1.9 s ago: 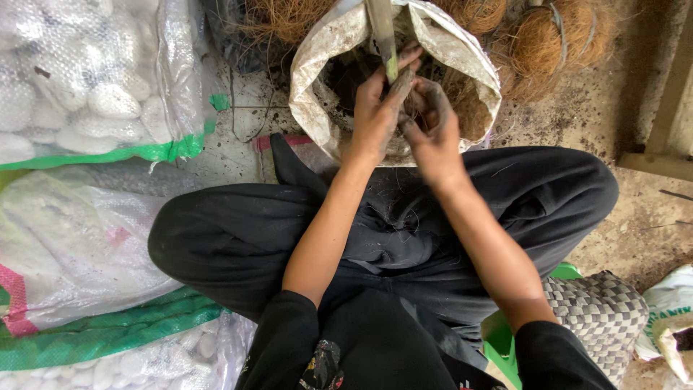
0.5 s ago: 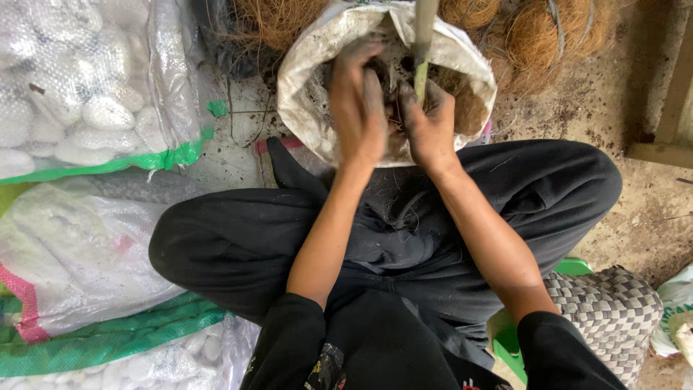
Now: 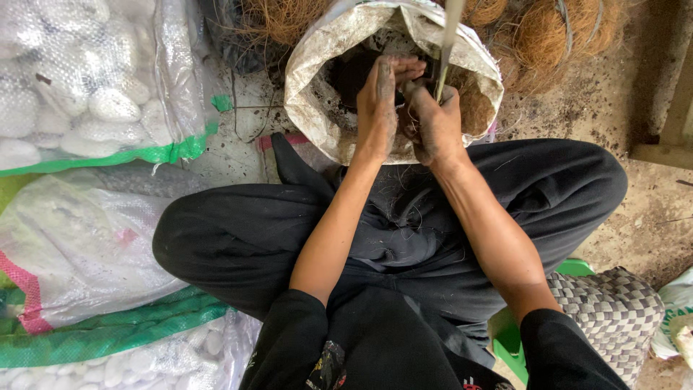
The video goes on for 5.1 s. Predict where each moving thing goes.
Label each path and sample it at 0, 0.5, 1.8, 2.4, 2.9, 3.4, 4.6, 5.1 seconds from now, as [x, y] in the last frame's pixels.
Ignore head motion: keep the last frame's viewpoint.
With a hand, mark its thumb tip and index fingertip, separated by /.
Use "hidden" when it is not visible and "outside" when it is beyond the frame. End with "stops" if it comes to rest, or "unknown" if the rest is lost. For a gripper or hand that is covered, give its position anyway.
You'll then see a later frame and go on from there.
long-leaf plant with soil root ball: [440, 82] [403, 79] [336, 63] [376, 74] [351, 67] [360, 64] [362, 68] [348, 59]
left hand: [385, 68]/[409, 60] [422, 88]/[423, 83] [355, 50]/[362, 57] [392, 75]/[383, 90] [372, 61]/[373, 68] [380, 71]/[384, 77] [382, 67]/[383, 70] [369, 64]/[375, 65]
right hand: [412, 85]/[411, 101] [454, 109]/[436, 57] [366, 65]/[373, 59] [412, 29]/[397, 77] [363, 80]/[419, 35] [375, 65]/[404, 48] [384, 104]/[412, 51] [396, 79]/[411, 56]

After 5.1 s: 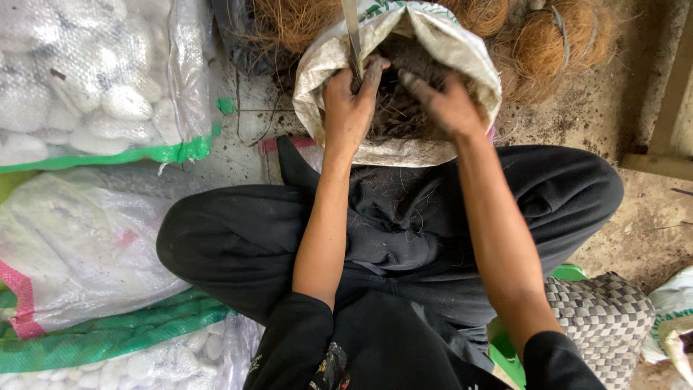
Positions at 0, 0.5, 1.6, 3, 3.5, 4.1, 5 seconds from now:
long-leaf plant with soil root ball: [357, 65] [361, 61] [426, 77] [378, 79] [444, 73] [419, 69] [405, 93]
left hand: [379, 70]/[383, 72] [383, 73]/[397, 61] [388, 116]/[394, 37] [406, 89]/[406, 92] [407, 121]/[408, 48] [416, 111]/[411, 51] [435, 109]/[417, 52]
right hand: [403, 86]/[417, 64] [432, 90]/[440, 58] [407, 104]/[420, 75] [453, 118]/[428, 79] [433, 94]/[431, 81] [450, 103]/[408, 91] [455, 83]/[418, 100]

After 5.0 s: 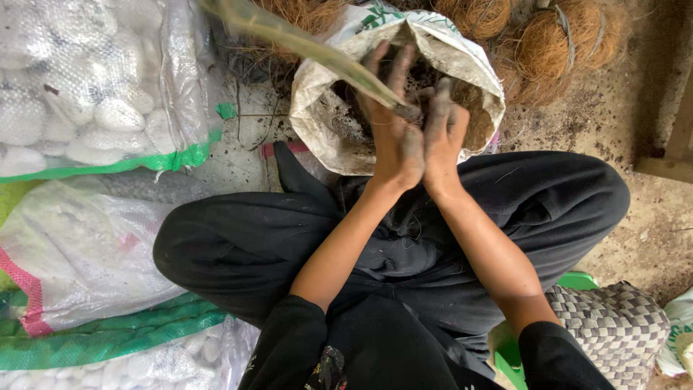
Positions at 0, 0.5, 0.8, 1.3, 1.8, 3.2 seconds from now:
long-leaf plant with soil root ball: [394, 102] [345, 108] [338, 113] [376, 151] [356, 125] [374, 163]
left hand: [421, 119]/[404, 60] [364, 87]/[388, 87] [365, 102]/[379, 118] [405, 117]/[418, 66] [382, 92]/[408, 61] [388, 131]/[428, 81]
right hand: [446, 91]/[411, 107] [431, 136]/[416, 85] [463, 111]/[446, 67] [443, 102]/[411, 120] [431, 152]/[417, 88] [473, 111]/[418, 80]

